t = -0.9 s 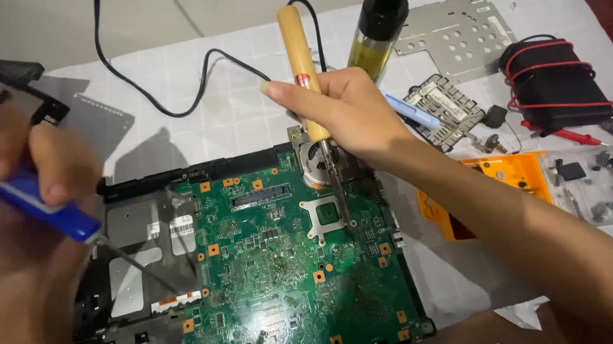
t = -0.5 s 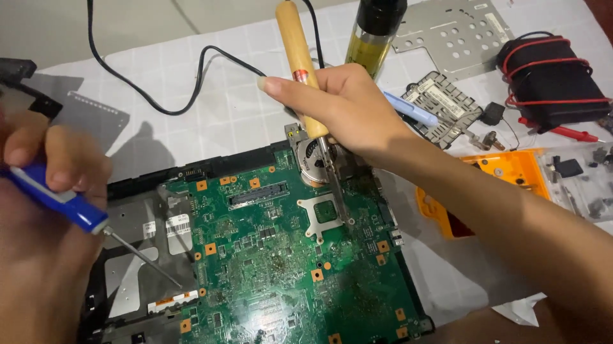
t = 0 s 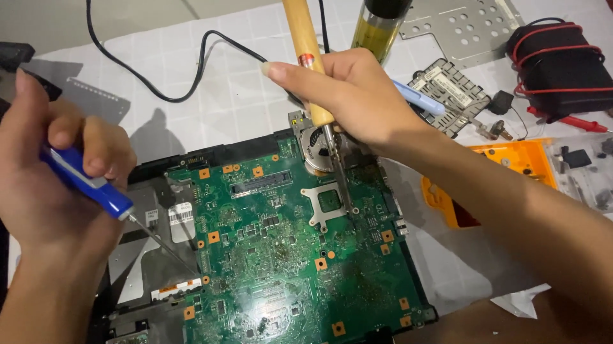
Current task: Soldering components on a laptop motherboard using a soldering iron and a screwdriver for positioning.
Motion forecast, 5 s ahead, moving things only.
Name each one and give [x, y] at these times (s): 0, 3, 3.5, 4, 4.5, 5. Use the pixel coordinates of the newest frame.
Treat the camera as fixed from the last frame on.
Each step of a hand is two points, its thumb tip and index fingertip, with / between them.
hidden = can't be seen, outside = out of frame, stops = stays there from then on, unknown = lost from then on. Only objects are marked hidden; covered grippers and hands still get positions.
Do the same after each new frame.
wooden-handled soldering iron: [320, 112] [360, 122] [358, 135] [361, 135] [359, 139] [352, 142]
blue-handled screwdriver: [111, 200] hidden hidden hidden [149, 207] [159, 217]
yellow-green spray bottle with black cap: [377, 28] hidden hidden [300, 25] stops
right hand: [272, 74]/[329, 107] [330, 85]/[349, 124] [330, 88]/[351, 138] [331, 87]/[373, 138] [329, 96]/[368, 147] [323, 102]/[376, 149]

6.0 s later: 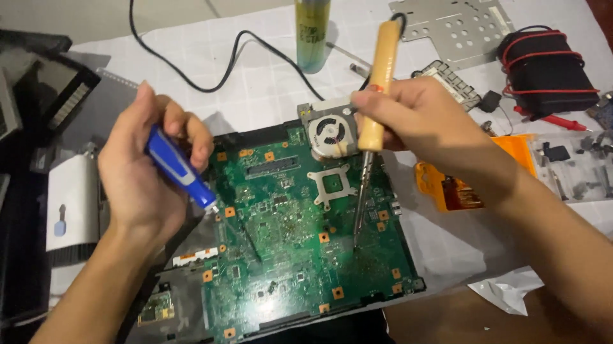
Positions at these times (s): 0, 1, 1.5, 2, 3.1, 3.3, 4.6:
wooden-handled soldering iron: [372, 137] [377, 135] [377, 133] [380, 129] [382, 125] [385, 123] [379, 131]
blue-handled screwdriver: [199, 192] [208, 183] stops
left hand: [148, 88]/[167, 135] [149, 78]/[178, 128] stops
right hand: [352, 101]/[363, 143] [360, 92]/[391, 141] [360, 91]/[386, 136] [365, 88]/[384, 131] [367, 84]/[383, 129] [368, 82]/[383, 128] [363, 89]/[387, 135]

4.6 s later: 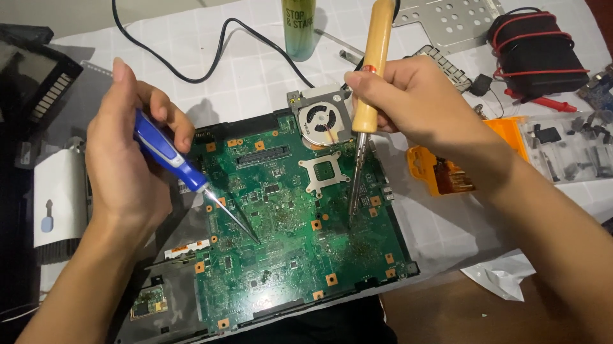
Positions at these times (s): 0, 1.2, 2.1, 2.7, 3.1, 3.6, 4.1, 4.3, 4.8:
wooden-handled soldering iron: [365, 118] [369, 111] [365, 114] [368, 115] [365, 116] [366, 113] [370, 121] [396, 115] [445, 134]
blue-handled screwdriver: [191, 176] [190, 176] [190, 177] [210, 181] [262, 183] [242, 169] stops
left hand: [120, 69]/[158, 118] [118, 67]/[159, 117] [118, 66]/[160, 117] [139, 68]/[188, 123] [219, 113]/[228, 145] [182, 79]/[204, 130] [185, 86]/[197, 135] stops
right hand: [348, 76]/[373, 121] [352, 69]/[372, 119] [348, 73]/[376, 121] [350, 71]/[373, 122] [346, 73]/[379, 125] [346, 71]/[375, 122] [350, 76]/[375, 125] [383, 77]/[388, 118] [443, 97]/[454, 129]

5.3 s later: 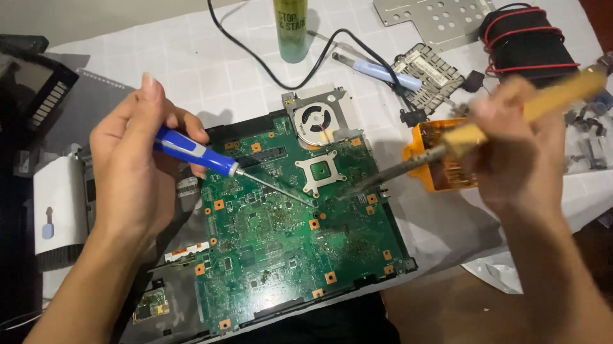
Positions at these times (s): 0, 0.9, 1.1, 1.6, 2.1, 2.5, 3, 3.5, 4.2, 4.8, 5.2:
wooden-handled soldering iron: [467, 137] [474, 192] [472, 191] [469, 193] [472, 191] [473, 191] [472, 193] [473, 187] [474, 188] [465, 169] [468, 175]
left hand: [154, 81]/[174, 129] [157, 84]/[172, 125] [154, 82]/[168, 128] [153, 80]/[166, 125] [158, 81]/[170, 125] [158, 80]/[169, 124] [158, 80]/[169, 124] [159, 80]/[170, 124] [161, 80]/[175, 125] [166, 84]/[176, 125] [163, 78]/[174, 119]
right hand: [479, 104]/[490, 119] [495, 159]/[499, 177] [492, 159]/[508, 181] [490, 158]/[503, 182] [494, 157]/[507, 179] [496, 154]/[507, 179] [495, 156]/[506, 178] [499, 151]/[505, 174] [496, 151]/[507, 178] [492, 138]/[499, 157] [494, 140]/[503, 161]

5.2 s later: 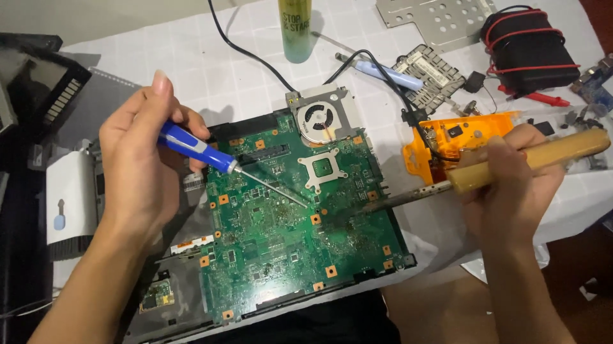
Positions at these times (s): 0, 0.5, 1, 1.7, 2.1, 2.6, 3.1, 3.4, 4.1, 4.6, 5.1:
wooden-handled soldering iron: [468, 178] [464, 177] [470, 180] [478, 174] [484, 185] [492, 190] [491, 191] [492, 194] [488, 189] [489, 193] [490, 193]
blue-handled screwdriver: [225, 163] [228, 164] [229, 165] [229, 160] [230, 166] [232, 166] [232, 166] [234, 167] stops
left hand: [166, 79]/[176, 119] [169, 79]/[179, 122] [170, 80]/[180, 123] [169, 74]/[180, 115] [175, 81]/[185, 122] [177, 79]/[185, 124] [178, 80]/[185, 125] [180, 81]/[187, 125] stops
right hand: [495, 143]/[503, 164] [488, 138]/[493, 162] [491, 142]/[497, 165] [496, 141]/[506, 164] [507, 148]/[516, 169] [508, 152]/[522, 178] stops

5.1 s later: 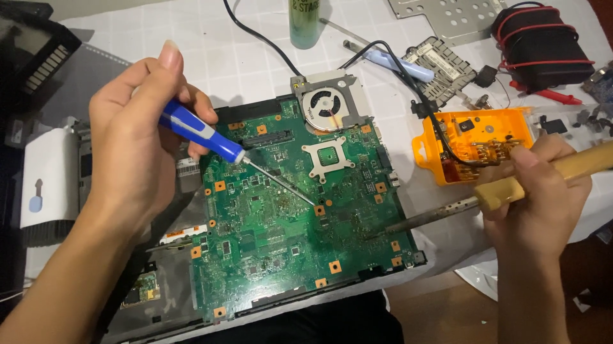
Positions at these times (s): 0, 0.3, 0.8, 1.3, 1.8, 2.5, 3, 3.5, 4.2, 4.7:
wooden-handled soldering iron: [499, 193] [497, 192] [498, 190] [474, 187] [476, 188] [477, 190] [479, 190] [477, 190] [420, 193] [414, 199]
blue-handled screwdriver: [232, 152] [231, 151] [232, 150] [236, 150] [235, 151] [238, 152] [236, 153] [235, 151] [205, 171] [212, 164]
left hand: [175, 50]/[182, 101] [175, 50]/[182, 101] [177, 50]/[183, 101] [182, 50]/[190, 102] [184, 50]/[190, 102] [186, 52]/[192, 104] [182, 50]/[190, 104] [182, 50]/[190, 101] [165, 37]/[180, 90] [167, 36]/[179, 89]
right hand: [516, 149]/[530, 181] [513, 148]/[530, 179] [513, 145]/[530, 181] [485, 145]/[505, 172] [481, 146]/[522, 162] [485, 147]/[518, 170] [474, 185]/[483, 160] [493, 147]/[518, 175] [432, 145]/[461, 179] [424, 156]/[450, 185]

